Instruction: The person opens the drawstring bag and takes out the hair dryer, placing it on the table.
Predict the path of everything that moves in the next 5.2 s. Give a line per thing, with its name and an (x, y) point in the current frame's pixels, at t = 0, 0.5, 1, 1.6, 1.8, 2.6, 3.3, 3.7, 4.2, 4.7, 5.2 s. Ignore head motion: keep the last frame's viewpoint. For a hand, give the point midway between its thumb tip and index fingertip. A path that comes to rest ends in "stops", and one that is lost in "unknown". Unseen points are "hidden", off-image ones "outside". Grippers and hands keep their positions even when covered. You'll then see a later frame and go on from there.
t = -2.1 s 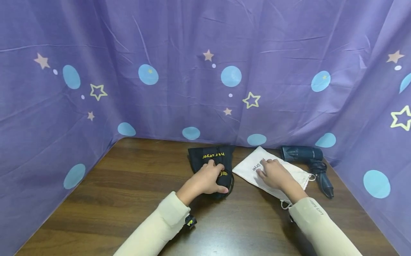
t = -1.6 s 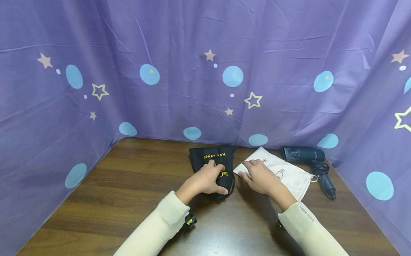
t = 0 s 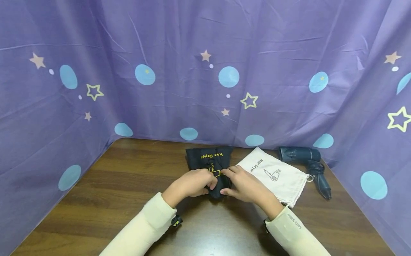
black drawstring bag with yellow print: (211, 170) (211, 169) (212, 165) (213, 163) (214, 161) (219, 161) (217, 163) (218, 163) (221, 163) stops
left hand: (204, 191) (204, 186) (207, 177) (207, 173) (206, 169) (210, 164) (208, 161) (212, 164) stops
right hand: (216, 181) (216, 181) (218, 179) (219, 174) (220, 171) (225, 164) (222, 163) (221, 164) stops

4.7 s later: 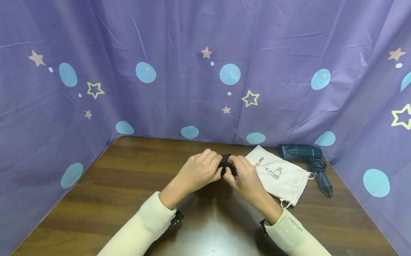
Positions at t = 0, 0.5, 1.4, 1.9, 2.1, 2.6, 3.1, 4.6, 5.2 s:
left hand: (214, 163) (213, 162) (213, 161) (210, 161) (211, 160) (210, 161) (210, 161) (202, 159) (202, 159)

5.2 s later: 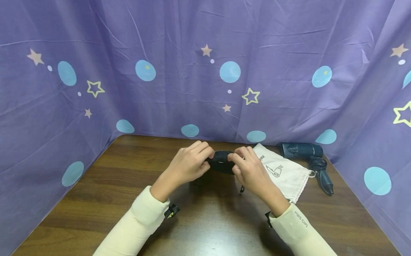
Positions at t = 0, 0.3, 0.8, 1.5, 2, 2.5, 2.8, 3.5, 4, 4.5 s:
black drawstring bag with yellow print: (220, 163) (221, 163) (220, 163) (218, 162) (217, 162) (209, 178) (209, 179) (208, 176) (210, 173) (213, 170)
white hair dryer with black cord: hidden hidden hidden hidden hidden (197, 199) (197, 199) (198, 199) (206, 198) (223, 187)
left hand: (202, 158) (200, 158) (197, 157) (194, 155) (190, 155) (189, 154) (190, 155) (193, 153) (192, 150) (190, 148)
right hand: (229, 161) (231, 160) (235, 157) (235, 157) (238, 156) (238, 158) (226, 163) (206, 193) (211, 191) (231, 181)

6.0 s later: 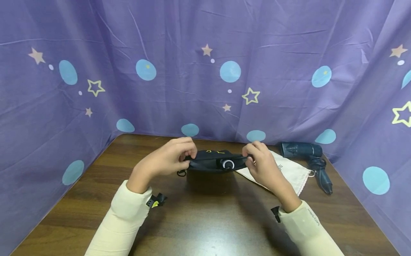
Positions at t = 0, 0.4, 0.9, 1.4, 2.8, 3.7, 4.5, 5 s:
black drawstring bag with yellow print: (214, 161) (213, 162) (215, 162) (216, 165) (217, 171) (213, 169) (212, 171) (208, 171)
white hair dryer with black cord: (227, 164) (228, 166) (229, 170) (231, 178) (230, 186) (223, 188) (225, 189) (227, 183)
left hand: (185, 159) (187, 160) (191, 163) (195, 169) (200, 162) (185, 161) (181, 159) (174, 154)
right hand: (243, 157) (242, 157) (241, 158) (238, 166) (233, 179) (221, 186) (225, 179) (227, 179)

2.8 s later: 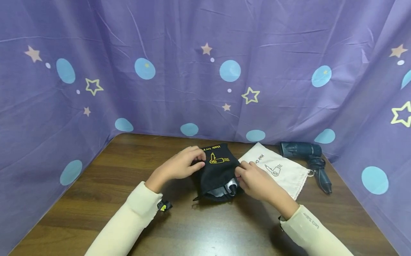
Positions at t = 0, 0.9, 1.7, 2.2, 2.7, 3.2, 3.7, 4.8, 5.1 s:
black drawstring bag with yellow print: (216, 171) (213, 169) (211, 170) (207, 171) (202, 171) stops
white hair dryer with black cord: (230, 186) (223, 188) (225, 189) (227, 183) (229, 178) (227, 176) stops
left hand: (200, 162) (185, 160) (181, 158) (174, 154) (170, 156) (172, 163) (167, 156) (172, 158) (169, 156)
right hand: (232, 179) (221, 186) (224, 179) (226, 179) (226, 180) (225, 175) (229, 178) stops

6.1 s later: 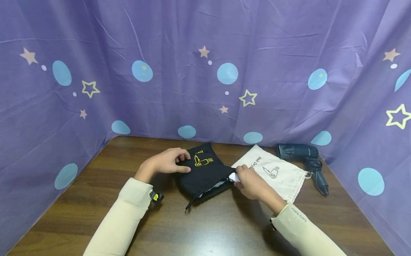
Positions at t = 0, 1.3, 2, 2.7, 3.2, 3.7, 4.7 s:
black drawstring bag with yellow print: (202, 171) (202, 173) (204, 175) (205, 177) (204, 178) (196, 177) (194, 179)
white hair dryer with black cord: (231, 178) (228, 180) (230, 179) (228, 179) (228, 179) (223, 178) (221, 177)
left hand: (184, 164) (184, 179) (198, 162) (209, 155) (199, 157) (189, 153) (189, 158)

